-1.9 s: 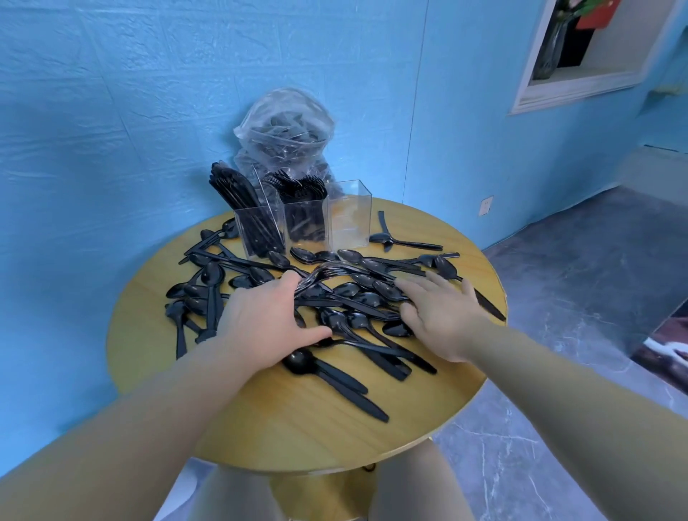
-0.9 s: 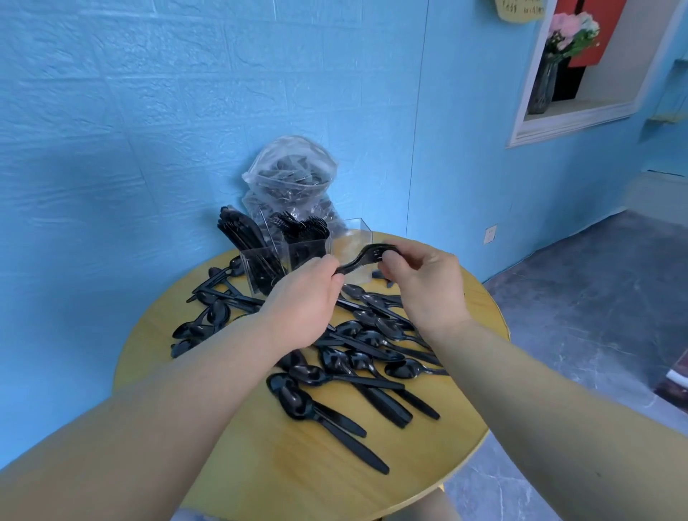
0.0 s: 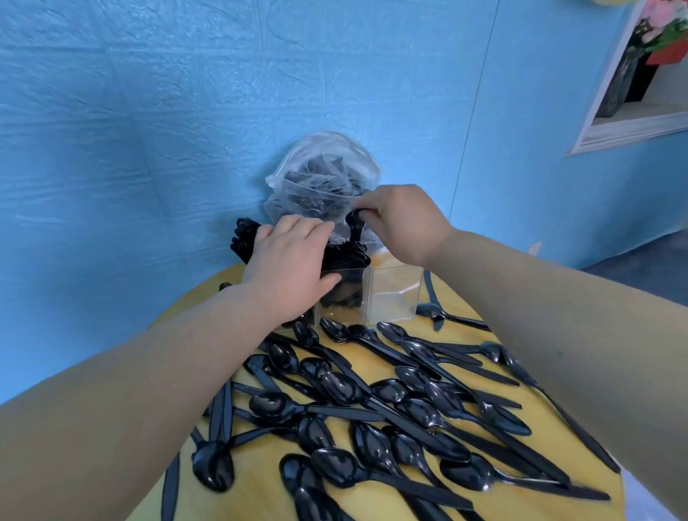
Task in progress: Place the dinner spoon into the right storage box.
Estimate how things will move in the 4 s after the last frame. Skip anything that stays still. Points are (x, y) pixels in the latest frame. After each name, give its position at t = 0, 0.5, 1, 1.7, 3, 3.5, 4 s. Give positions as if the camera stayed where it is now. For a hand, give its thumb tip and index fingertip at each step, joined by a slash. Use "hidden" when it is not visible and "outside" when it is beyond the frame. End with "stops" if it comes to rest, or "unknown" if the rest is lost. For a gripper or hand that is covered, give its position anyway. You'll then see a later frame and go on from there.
black plastic knife: (431, 295) (431, 295) (431, 295) (431, 295) (431, 295) (431, 295) (435, 317)
black plastic spoon: (451, 317) (451, 317) (451, 317) (453, 317) (474, 340) (492, 341) (489, 336)
black plastic spoon: (554, 406) (554, 406) (558, 412) (517, 400) stops
left hand: (345, 268)/(334, 212) (358, 294)/(361, 254) (460, 375)/(452, 342) (440, 347)/(431, 315) (418, 342)/(405, 349) (400, 348)/(406, 329) (418, 337)/(421, 325)
right hand: (364, 205)/(355, 213) (425, 236)/(403, 221) (509, 364)/(518, 371) (484, 321)/(471, 313) (484, 344)/(476, 340) (486, 347)/(487, 345) (487, 362)/(482, 368)

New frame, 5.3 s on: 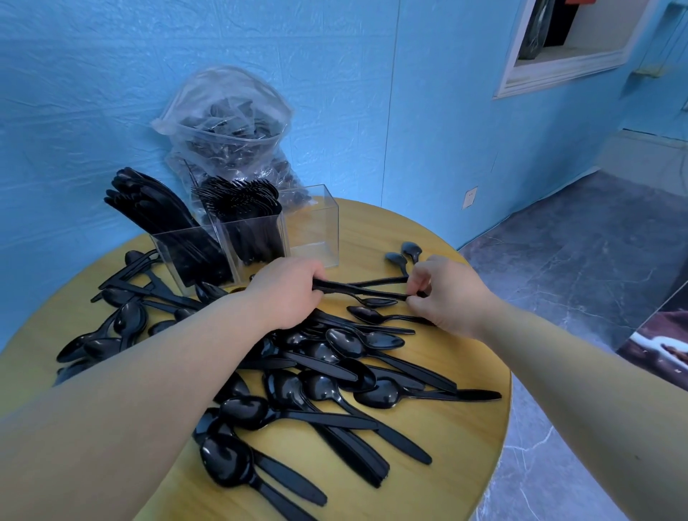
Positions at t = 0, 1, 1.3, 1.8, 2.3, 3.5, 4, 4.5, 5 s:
black plastic knife: (365, 283) (242, 301) (142, 328) outside outside hidden hidden hidden hidden
black plastic knife: (360, 291) (275, 293) (217, 301) (135, 301) (21, 204) hidden hidden hidden hidden
black plastic spoon: hidden (121, 271) (121, 271) (121, 271) (121, 271) (121, 271) (121, 271) (121, 271) (121, 307)
black plastic spoon: hidden hidden hidden hidden hidden (90, 293) (90, 293) (90, 293) (108, 317)
left hand: (321, 287)/(326, 286) (235, 274)/(261, 264) (184, 275)/(223, 265) (175, 269)/(182, 270) (22, 148)/(50, 149) (73, 287)/(91, 259) (134, 298)/(142, 281) (94, 306)/(107, 292) (114, 313)/(121, 299)
right hand: (406, 296)/(407, 296) (333, 285)/(335, 274) (307, 283)/(307, 279) (252, 293)/(253, 290) (191, 230)/(177, 209) (196, 265)/(182, 265) (189, 288)/(179, 288) (165, 311)/(186, 327) (154, 303)/(164, 299)

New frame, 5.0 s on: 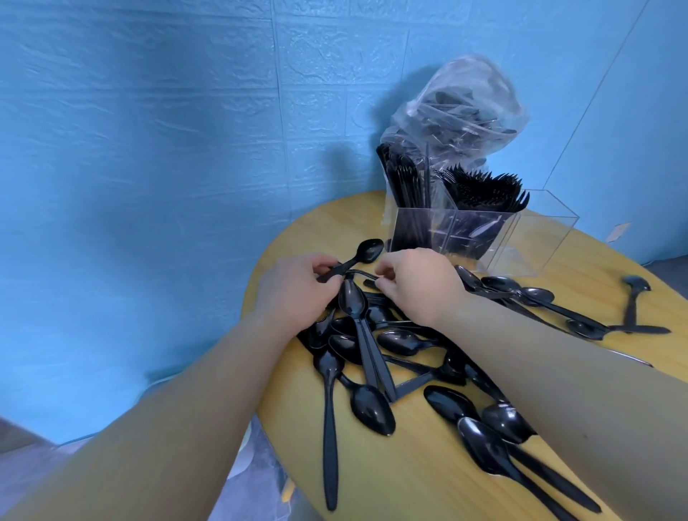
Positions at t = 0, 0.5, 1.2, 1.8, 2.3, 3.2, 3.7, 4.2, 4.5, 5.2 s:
black plastic spoon: (346, 265) (345, 254) (389, 246) (484, 266) (560, 265) (673, 159) (531, 227) (523, 228) (523, 235) (535, 251)
black plastic spoon: (363, 274) (369, 270) (483, 252) (643, 284) (608, 274) outside (538, 226) (527, 228) (526, 235) (535, 251)
clear three-compartment storage box: (475, 236) (475, 236) (475, 236) (475, 236) (475, 236) (475, 236) (482, 232) (476, 233) (473, 242) (479, 257)
left hand: (339, 269)/(340, 258) (328, 260)/(337, 251) (368, 259)/(388, 256) (462, 270)/(465, 288) (530, 267)/(550, 274) (501, 220)/(513, 185) (462, 226)/(473, 196) (454, 220)/(463, 199) (447, 229)/(460, 205) (487, 275)/(482, 267)
right hand: (375, 270)/(374, 268) (384, 266)/(382, 270) (492, 270)/(479, 255) (600, 263)/(592, 255) (610, 239)/(647, 248) outside (561, 208)/(539, 193) (551, 211)/(528, 196) (556, 217)/(529, 201) (637, 252)/(613, 213)

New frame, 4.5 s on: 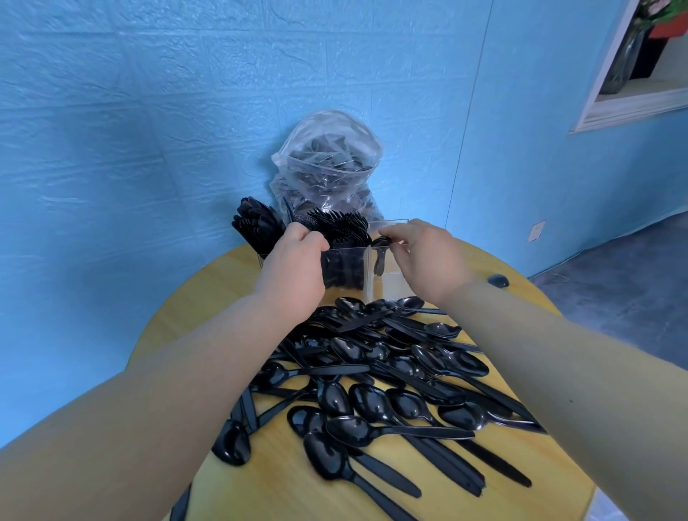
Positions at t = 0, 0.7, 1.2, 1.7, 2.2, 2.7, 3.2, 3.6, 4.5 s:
black plastic spoon: (380, 256) (386, 268) stops
black plastic spoon: (380, 256) (386, 268) stops
bunch of black plastic spoons: hidden hidden hidden (483, 386) (477, 386) (462, 377) (449, 366) (447, 339) (357, 303)
black plastic spoon: (357, 479) (357, 479) (357, 479) (357, 479) (398, 502) (387, 460) (389, 464) (398, 487) (353, 477)
left hand: (310, 260)/(322, 237) (333, 297)/(330, 291) (447, 355)/(436, 316) (438, 364)/(426, 321) outside/(442, 422) (443, 479)/(409, 396) (444, 478)/(406, 392) (417, 444)/(401, 387) (337, 325)/(351, 340)
right hand: (396, 237)/(378, 226) (453, 259)/(432, 229) (485, 312)/(470, 306) (513, 348)/(490, 339) (507, 423)/(491, 394) (475, 405)/(483, 396) (481, 396)/(464, 384) (482, 379)/(470, 379) (355, 371)/(331, 358)

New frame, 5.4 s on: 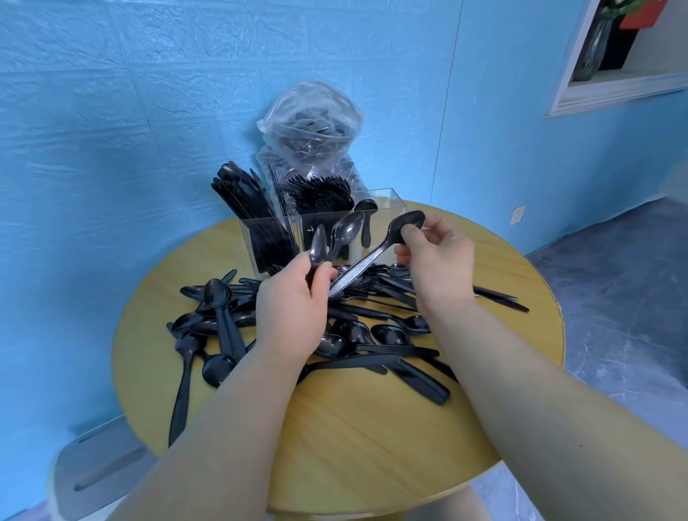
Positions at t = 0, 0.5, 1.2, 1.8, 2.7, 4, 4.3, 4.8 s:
bunch of black plastic spoons: (363, 256) (351, 256) (365, 250) (347, 254) (353, 253) (394, 206) (383, 217) (386, 214)
left hand: (326, 260)/(331, 275) (331, 261)/(338, 260) (312, 244)/(307, 212) (328, 264)/(329, 244) (329, 265)/(335, 244) (372, 205)/(365, 193) (370, 200)/(367, 196) (369, 255)/(373, 234)
right hand: (406, 227)/(407, 225) (373, 236)/(371, 233) (408, 230)/(400, 229) (373, 245)/(367, 243) (386, 239)/(377, 218) (409, 183)/(398, 181) (400, 205)/(382, 183) (439, 242)/(421, 215)

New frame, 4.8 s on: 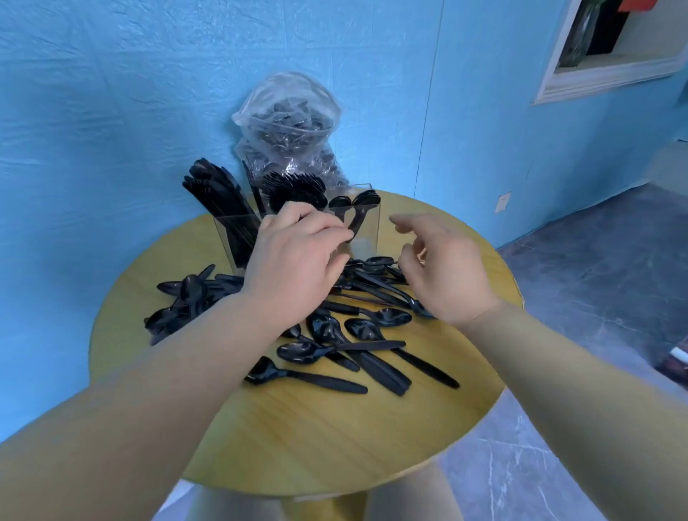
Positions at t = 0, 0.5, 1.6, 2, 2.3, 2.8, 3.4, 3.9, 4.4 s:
stack of black plastic spoons: (359, 353) (351, 353) (356, 249) (321, 252) (320, 241) (329, 266) (329, 256) (371, 142) (344, 209)
left hand: (341, 256)/(344, 235) (319, 376)/(311, 346) (309, 250)/(307, 258) (330, 249)/(330, 266) (304, 242)/(319, 254) (311, 271)/(321, 256) (314, 265)/(294, 285) (319, 214)/(310, 163) (324, 221)/(322, 184)
right hand: (408, 243)/(391, 216) (371, 360)/(384, 359) (377, 263)/(379, 268) (337, 300)/(344, 297) (341, 281)/(346, 280) (371, 251)/(362, 239) (363, 239)/(353, 222) (412, 113)/(398, 106) (343, 186)/(335, 183)

